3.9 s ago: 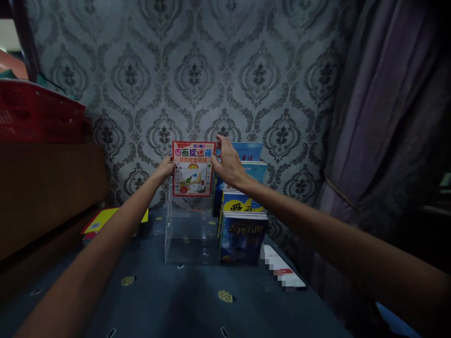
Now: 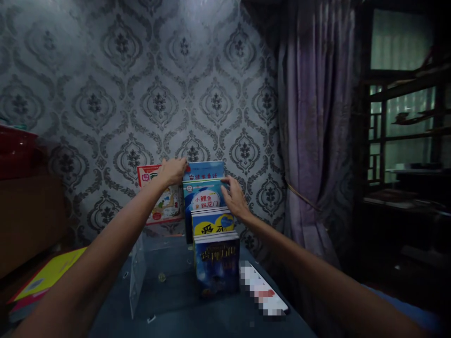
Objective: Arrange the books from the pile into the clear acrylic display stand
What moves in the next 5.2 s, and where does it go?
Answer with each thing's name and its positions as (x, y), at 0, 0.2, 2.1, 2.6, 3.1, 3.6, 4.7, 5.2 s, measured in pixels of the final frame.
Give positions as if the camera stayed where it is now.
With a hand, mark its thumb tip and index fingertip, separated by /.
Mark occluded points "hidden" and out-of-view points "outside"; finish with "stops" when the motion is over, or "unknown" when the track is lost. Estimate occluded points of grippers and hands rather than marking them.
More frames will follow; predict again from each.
left hand: (186, 165)/(186, 165) (187, 164)/(185, 166) (184, 182)/(188, 176) (186, 185)/(187, 180) (160, 184)/(155, 182) (151, 179)/(151, 179) (148, 190)/(148, 186) (149, 192)/(148, 187)

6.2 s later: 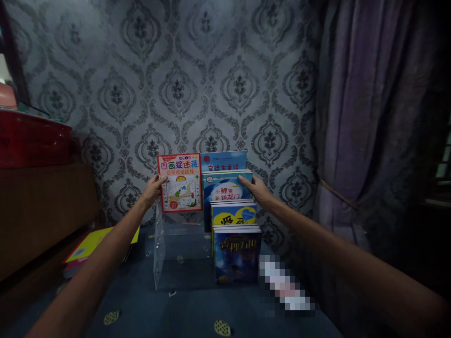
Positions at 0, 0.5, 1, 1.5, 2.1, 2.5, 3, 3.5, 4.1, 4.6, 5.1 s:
yellow math workbook: (92, 243) (92, 243) (92, 243) (96, 240) outside outside outside outside outside outside outside
left hand: (168, 177)/(167, 175) (154, 176)/(150, 177) (122, 264)/(122, 250) (128, 243)/(121, 241) outside outside (100, 335)/(114, 315) (102, 336)/(114, 316) outside outside (116, 317)/(118, 332)
right hand: (238, 176)/(237, 174) (256, 176)/(250, 182) outside outside outside outside outside outside outside outside outside

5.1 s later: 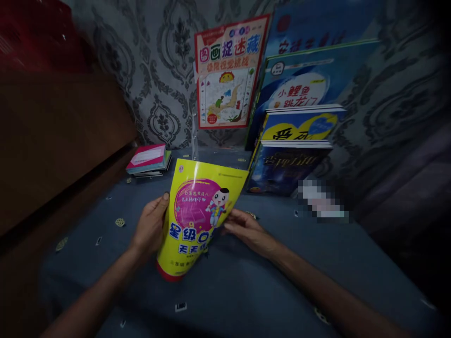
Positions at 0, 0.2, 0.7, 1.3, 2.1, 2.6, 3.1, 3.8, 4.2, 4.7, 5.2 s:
yellow math workbook: (198, 218) (205, 228) (204, 242) (204, 245) (205, 239) (206, 241) (204, 239) (201, 240) (203, 233) (204, 235) (200, 240)
left hand: (176, 193)/(178, 202) (181, 198)/(176, 202) (177, 212)/(181, 209) (183, 211)/(187, 203) (208, 235)/(222, 229) (214, 285)/(248, 296) (212, 293)/(241, 300) (238, 231)/(231, 227) (232, 220)/(227, 227) (235, 221)/(231, 226) (235, 222)/(232, 228)
right hand: (225, 225)/(215, 215) (230, 217)/(220, 217) (223, 229)/(241, 238) (204, 213)/(199, 205) (225, 213)/(218, 204) (224, 213)/(218, 205) (232, 209)/(223, 203) (251, 208)/(241, 199) (249, 207)/(241, 201) (243, 208)/(236, 203) (234, 210)/(235, 202)

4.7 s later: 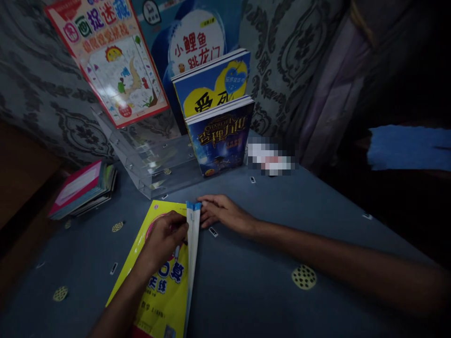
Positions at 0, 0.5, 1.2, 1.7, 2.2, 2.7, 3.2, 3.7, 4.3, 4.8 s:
yellow math workbook: (159, 263) (160, 270) (159, 271) (169, 272) (166, 274) (168, 274) (163, 265) (162, 245) (157, 255) (154, 261)
left hand: (191, 225)/(189, 232) (193, 225)/(193, 233) (178, 192)/(177, 205) (201, 203)/(190, 214) (209, 233)/(200, 227) (204, 259)/(204, 233) (179, 326)/(184, 258) (181, 299)/(183, 265) (176, 311)/(188, 289) (180, 318)/(188, 289)
right hand: (199, 203)/(191, 200) (190, 210)/(192, 198) (185, 210)/(186, 202) (201, 205)/(200, 197) (210, 202)/(205, 200) (208, 210)/(202, 214) (193, 208)/(185, 205) (190, 214)/(181, 208) (192, 270)/(183, 272) (191, 301)/(186, 309)

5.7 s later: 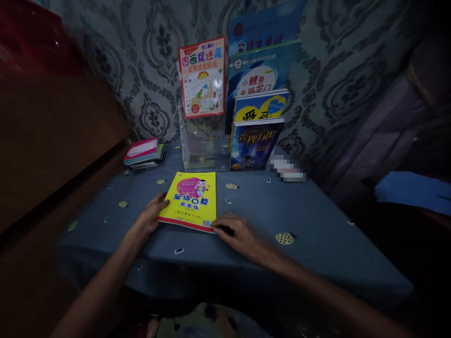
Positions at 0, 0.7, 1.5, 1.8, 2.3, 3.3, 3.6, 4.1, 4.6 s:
yellow math workbook: (191, 200) (195, 209) (184, 209) (185, 209) (186, 207) (187, 208) (188, 208) (184, 207) (195, 203)
left hand: (172, 200)/(170, 192) (173, 200)/(173, 195) (174, 185)/(175, 182) (192, 202)/(191, 193) (201, 219)/(199, 202) (191, 204)/(191, 198) (181, 189)/(179, 185) (183, 173)/(185, 178) (181, 185)/(179, 179)
right hand: (215, 227)/(209, 229) (207, 187)/(205, 189) (209, 183)/(206, 185) (210, 186)/(210, 185) (217, 181)/(212, 184) (213, 186)/(211, 187) (212, 186)/(212, 186) (210, 188)/(212, 186) (217, 182)/(220, 170)

